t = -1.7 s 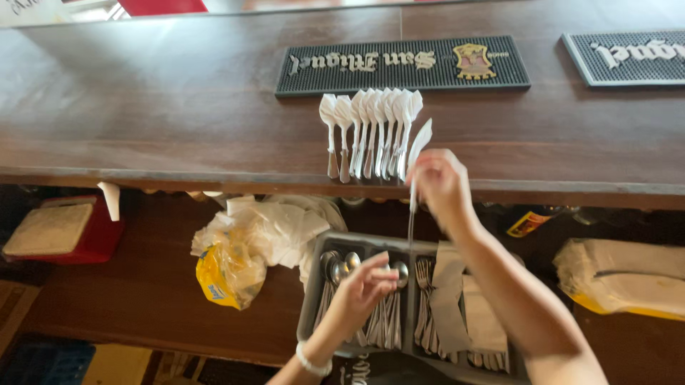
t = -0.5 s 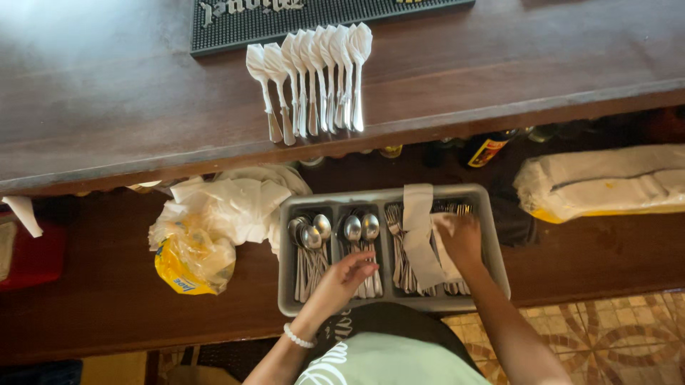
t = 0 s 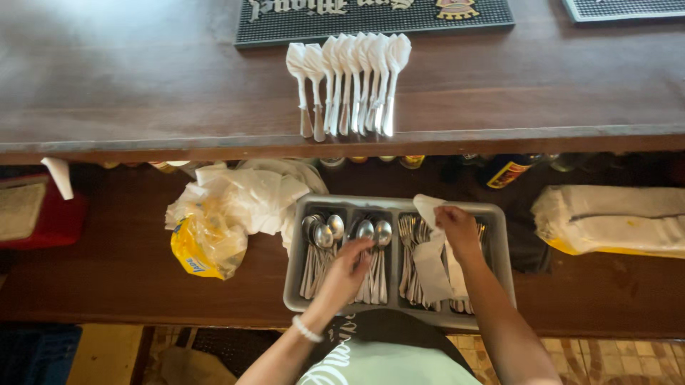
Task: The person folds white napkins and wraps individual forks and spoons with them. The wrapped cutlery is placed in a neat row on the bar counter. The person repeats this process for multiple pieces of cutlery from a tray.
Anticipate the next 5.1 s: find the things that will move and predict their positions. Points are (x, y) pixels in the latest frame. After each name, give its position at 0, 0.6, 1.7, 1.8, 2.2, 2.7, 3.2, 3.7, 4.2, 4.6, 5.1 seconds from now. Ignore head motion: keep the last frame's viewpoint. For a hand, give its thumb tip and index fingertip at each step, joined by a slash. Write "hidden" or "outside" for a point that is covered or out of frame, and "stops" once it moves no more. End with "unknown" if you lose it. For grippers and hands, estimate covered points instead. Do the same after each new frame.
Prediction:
white paper napkin: (430, 214) (396, 234) (386, 241) (386, 244) (356, 229) (358, 240) (362, 243) (383, 236) (377, 239) stops
white paper napkin: (432, 269) (432, 269) hidden hidden (432, 269) (435, 270) (428, 263) (401, 246) (386, 239) stops
left hand: (373, 261)/(374, 241) (390, 232)/(388, 227) (382, 233)/(382, 225) (378, 229)/(383, 223) (328, 219)/(346, 215) (341, 230)/(356, 227) (342, 236)/(355, 233) (374, 231)/(390, 228) (365, 228)/(380, 223) (370, 236)/(384, 227) (365, 234)/(382, 220)
right hand: (437, 211)/(436, 211) (402, 230)/(394, 228) (400, 232)/(396, 226) (403, 231)/(399, 228) (447, 246)/(452, 244) (443, 261)/(452, 261) (430, 264)/(439, 264) (398, 240)/(399, 236) (385, 243)/(391, 229) (390, 235)/(391, 231) (399, 233)/(390, 233)

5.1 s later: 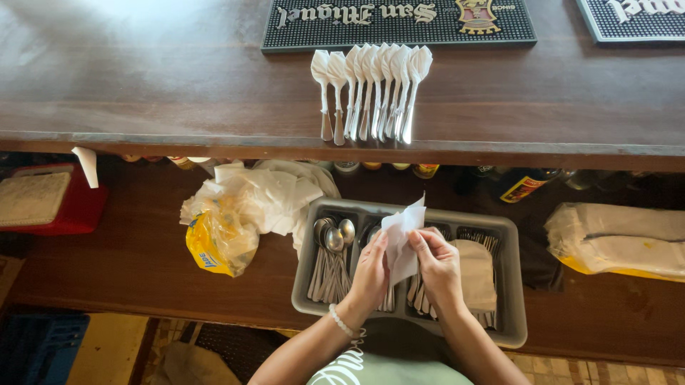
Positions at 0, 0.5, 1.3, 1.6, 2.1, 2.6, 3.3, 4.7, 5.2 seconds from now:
white paper napkin: (398, 235) (396, 235) (392, 238) (395, 236) (396, 238) (335, 223) (349, 237) (402, 235) (406, 241)
white paper napkin: (406, 244) (411, 246) (404, 263) (405, 263) (402, 261) (342, 242) (355, 253) (405, 259) (407, 264)
crumpled white paper napkin: (475, 275) (475, 275) (475, 275) (475, 275) (475, 275) (473, 271) (455, 254) (425, 232) (421, 225)
left hand: (382, 234)/(398, 222) (384, 230)/(400, 224) (380, 226)/(399, 228) (379, 227)/(400, 228) (387, 235)/(395, 228) (325, 225)/(329, 214) (341, 236)/(349, 228) (401, 231)/(411, 222) (404, 228)/(416, 226)
right hand: (415, 235)/(406, 236) (417, 240)/(416, 237) (409, 247)/(407, 248) (410, 249)/(408, 250) (416, 241)/(414, 240) (454, 260)/(459, 256) (457, 260)/(451, 247) (433, 229)/(437, 206) (436, 225)/(435, 206)

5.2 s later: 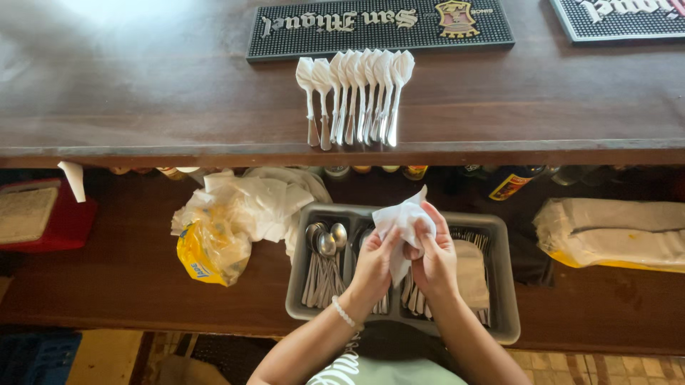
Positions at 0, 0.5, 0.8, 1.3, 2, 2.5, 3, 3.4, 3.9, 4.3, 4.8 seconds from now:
white paper napkin: (396, 240) (379, 236) (377, 235) (375, 236) (392, 240) (425, 240) (417, 237) (420, 235) (425, 235) (416, 219) (426, 212)
white paper napkin: (398, 262) (376, 258) (377, 256) (378, 259) (393, 263) (420, 255) (412, 258) (416, 253) (419, 253) (414, 239) hidden
crumpled white paper napkin: (410, 222) (406, 225) (392, 215) (386, 214) (428, 225) (464, 238) (455, 233) (454, 232) (469, 241) (476, 245) (432, 250)
left hand: (393, 226)/(406, 224) (375, 215)/(385, 213) (373, 213)/(382, 208) (368, 211)/(383, 204) (396, 224)/(400, 221) (438, 228)/(444, 220) (430, 222)/(435, 219) (430, 221)/(433, 217) (436, 222)/(440, 217) (418, 202)/(426, 207) (404, 207)/(423, 206)
right hand: (425, 222)/(424, 204) (432, 228)/(435, 215) (410, 235)/(421, 220) (399, 226)/(399, 223) (463, 219)/(461, 217) (479, 237)/(484, 229) (481, 232)/(483, 228) (471, 242)/(471, 235) (476, 244)/(476, 237) (481, 237)/(481, 225) (448, 233)/(439, 228)

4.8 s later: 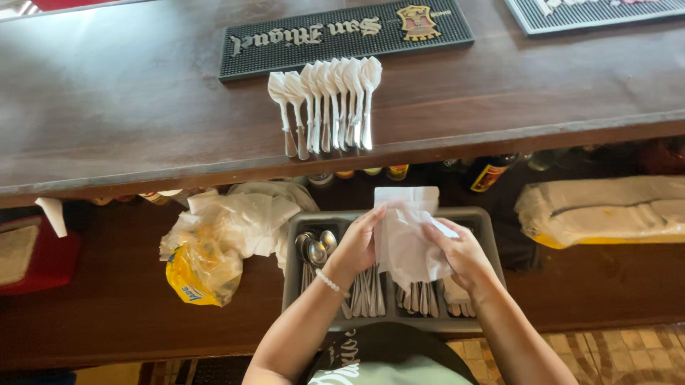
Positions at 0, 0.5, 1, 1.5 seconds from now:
white paper napkin: (405, 209) (398, 205) (385, 203) (369, 196)
crumpled white paper napkin: (413, 245) (412, 245) (402, 237) (393, 217)
left hand: (383, 206)/(402, 203) (385, 213)/(394, 205) (371, 211)/(380, 203) (362, 202)/(368, 194)
right hand: (428, 227)/(420, 223) (427, 229)/(420, 222) (430, 229)/(424, 226) (409, 250)/(426, 239)

